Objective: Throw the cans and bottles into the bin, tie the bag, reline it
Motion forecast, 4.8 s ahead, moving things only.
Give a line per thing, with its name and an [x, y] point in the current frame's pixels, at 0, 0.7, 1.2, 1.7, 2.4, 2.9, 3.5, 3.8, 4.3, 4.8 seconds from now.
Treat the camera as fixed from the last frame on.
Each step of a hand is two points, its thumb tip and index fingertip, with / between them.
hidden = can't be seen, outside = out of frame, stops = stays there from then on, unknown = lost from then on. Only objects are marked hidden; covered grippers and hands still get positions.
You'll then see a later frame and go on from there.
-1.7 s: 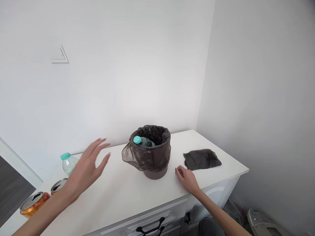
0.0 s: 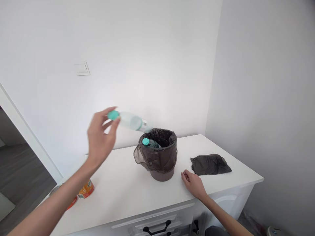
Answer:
orange soda can: [86, 189] [86, 189] [83, 191] [124, 138] [163, 146] stops
orange soda can: [70, 202] [70, 202] [70, 202] [70, 202] [70, 202] [74, 186] [162, 133] [140, 155] stops
thin black trash bag: [157, 150] [157, 150] [157, 150] [157, 150] [157, 150] [157, 150] [157, 150] [157, 150] [159, 142] [151, 152]
small brown waste bin: [160, 159] [160, 159] [160, 159] [160, 159] [160, 159] [160, 159] [160, 159] [160, 159] [160, 159] [157, 170]
left hand: [120, 120]/[116, 109] [112, 161]/[112, 155] [91, 183]/[95, 174] [126, 138]/[118, 129] [96, 165]/[90, 158] [84, 173]/[80, 165] [160, 137]/[160, 128] [139, 137]/[136, 137] [148, 145]/[143, 153] [143, 158]/[140, 173]
right hand: [183, 174]/[185, 180] [183, 174]/[185, 180] [182, 176]/[185, 182] [182, 175]/[185, 181] [183, 175]/[185, 181] [183, 176]/[185, 183] [183, 174]/[185, 180] [181, 173]/[183, 179] [178, 141]/[176, 149] [169, 147]/[172, 152]

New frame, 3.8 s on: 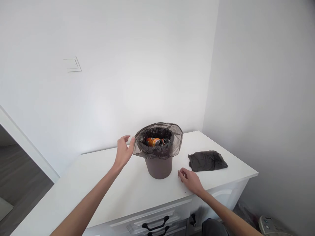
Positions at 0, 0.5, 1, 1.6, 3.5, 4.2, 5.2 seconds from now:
thin black trash bag: [158, 140] [158, 141] [150, 151] [153, 154] [149, 164] [149, 152] [143, 156]
small brown waste bin: [158, 160] [158, 160] [154, 169] [152, 180] [149, 186] stops
left hand: [135, 136]/[132, 136] [144, 145]/[139, 153] [139, 159]/[135, 174] [131, 159]/[124, 168] [105, 180]/[109, 175] [122, 134]/[122, 138] [153, 143]/[139, 157]
right hand: [178, 170]/[180, 177] [175, 139]/[173, 147] [166, 147]/[169, 151] [165, 157]/[175, 165] unknown

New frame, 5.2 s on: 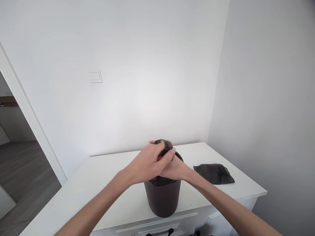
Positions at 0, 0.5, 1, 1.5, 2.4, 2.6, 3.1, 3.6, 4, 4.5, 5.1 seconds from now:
thin black trash bag: [162, 161] [167, 163] [171, 162] [171, 163] [162, 166] [158, 167] [160, 167] [162, 166] [165, 163] stops
left hand: [174, 150]/[162, 160] [161, 162]/[153, 143] [162, 159]/[164, 161] [170, 155]/[169, 165] [153, 147]/[152, 155] [162, 151]/[158, 147] [163, 149]/[161, 153] [156, 147]/[157, 160] [160, 149]/[160, 158] [162, 155]/[161, 167] [162, 153]/[161, 155]
right hand: [148, 171]/[151, 163] [161, 141]/[157, 160] unknown

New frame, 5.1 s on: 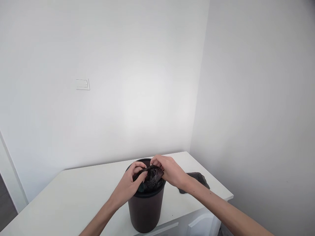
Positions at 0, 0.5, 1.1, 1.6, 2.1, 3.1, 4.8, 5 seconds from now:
thin black trash bag: [151, 180] [148, 178] [146, 179] [141, 182] [139, 180] [185, 145] [183, 163] [183, 164]
small brown waste bin: [146, 204] [146, 204] [146, 204] [146, 204] [146, 204] [144, 195] [140, 183] [140, 183]
left hand: [147, 171]/[147, 172] [148, 161]/[153, 165] [149, 157]/[148, 165] [136, 155]/[134, 160] [140, 150]/[138, 157] [146, 200]/[143, 196] unknown
right hand: [162, 172]/[151, 168] [160, 162]/[154, 166] [161, 180]/[150, 169] [161, 195]/[154, 187] [154, 183]/[145, 174] [200, 145]/[202, 147] [197, 159]/[198, 160] [195, 159]/[196, 161]

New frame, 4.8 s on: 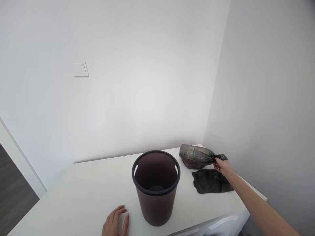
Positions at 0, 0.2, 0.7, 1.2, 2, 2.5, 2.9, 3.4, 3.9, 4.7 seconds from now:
black trash bag: [212, 181] [212, 181] [212, 181] [210, 192] outside outside outside hidden hidden hidden
right hand: [216, 152]/[216, 153] [213, 153]/[214, 154] [200, 190]/[202, 181] [202, 201]/[198, 197] [198, 200]/[188, 184] [201, 223]/[188, 188] [202, 207]/[185, 201] outside outside outside

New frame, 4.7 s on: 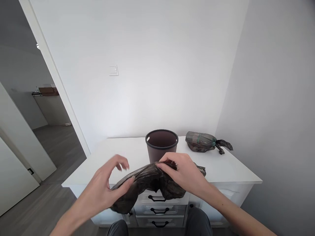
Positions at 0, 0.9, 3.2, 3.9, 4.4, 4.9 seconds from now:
black trash bag: [153, 182] [137, 171] [152, 156] [155, 146] [156, 143] hidden
left hand: [131, 179]/[128, 178] [122, 158]/[125, 156] [148, 157]/[156, 154] unknown
right hand: [158, 163]/[160, 171] [130, 146]/[138, 155] [135, 119]/[142, 118] [189, 105]/[190, 100] unknown

